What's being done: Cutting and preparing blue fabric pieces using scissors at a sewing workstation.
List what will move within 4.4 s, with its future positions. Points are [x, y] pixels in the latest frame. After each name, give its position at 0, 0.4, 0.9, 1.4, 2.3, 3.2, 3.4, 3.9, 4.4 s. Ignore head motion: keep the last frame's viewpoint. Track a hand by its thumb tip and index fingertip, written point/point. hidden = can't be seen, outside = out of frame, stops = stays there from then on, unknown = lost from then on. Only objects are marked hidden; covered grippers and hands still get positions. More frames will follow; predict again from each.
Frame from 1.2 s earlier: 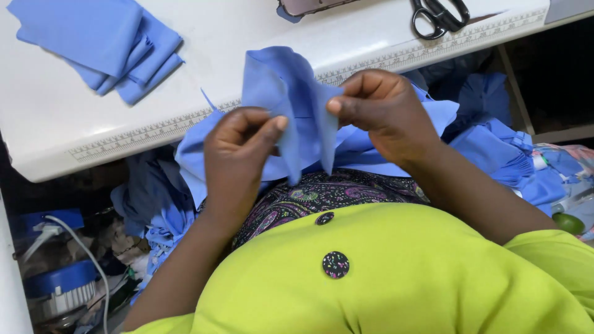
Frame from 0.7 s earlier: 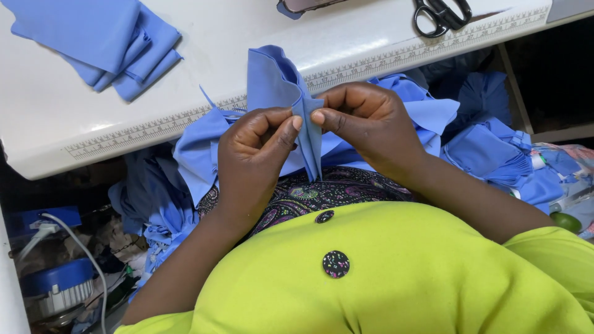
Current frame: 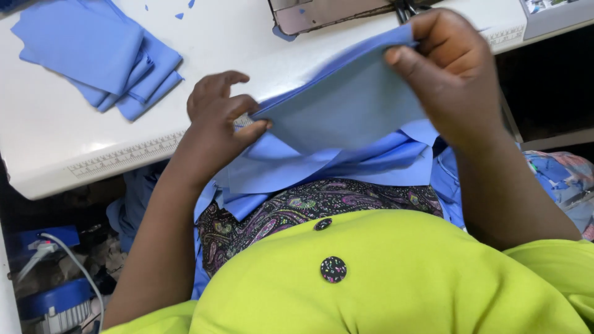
blue fabric piece: [339, 97] [295, 95] [272, 61] [257, 84] [266, 103] [260, 104] [262, 103] [262, 108] [264, 103]
black-handled scissors: [406, 9] [406, 9] [406, 9] [397, 12] [343, 75] [304, 67] [307, 72] [307, 75] [319, 68]
left hand: [266, 127]/[256, 124] [220, 94]/[209, 89] [227, 48]/[227, 32] [282, 91]/[278, 64] [282, 103]/[278, 78] stops
right hand: [385, 58]/[395, 48] [347, 41]/[356, 37] outside [416, 57]/[419, 37] [369, 133]/[398, 108] [331, 113]/[364, 95] [335, 113]/[366, 103] [339, 119]/[372, 100] [352, 117]/[385, 96]

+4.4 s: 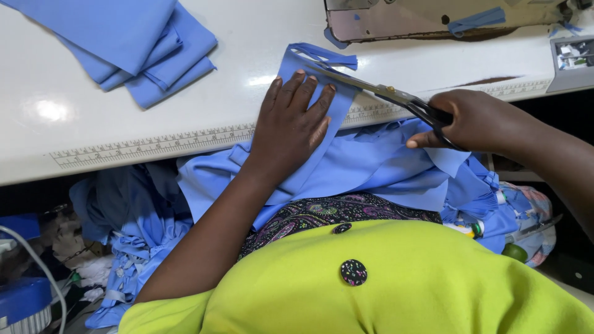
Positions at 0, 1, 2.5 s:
blue fabric piece: [311, 114] [291, 66] [323, 183]
black-handled scissors: [399, 96] [446, 123] [397, 174]
thin blue fabric strip: [328, 56] [442, 44] [471, 65]
left hand: [328, 118]/[330, 88] [302, 34]/[291, 18] [319, 148]/[315, 142]
right hand: [405, 146]/[444, 132] [435, 162]/[443, 176] [397, 209]/[427, 208]

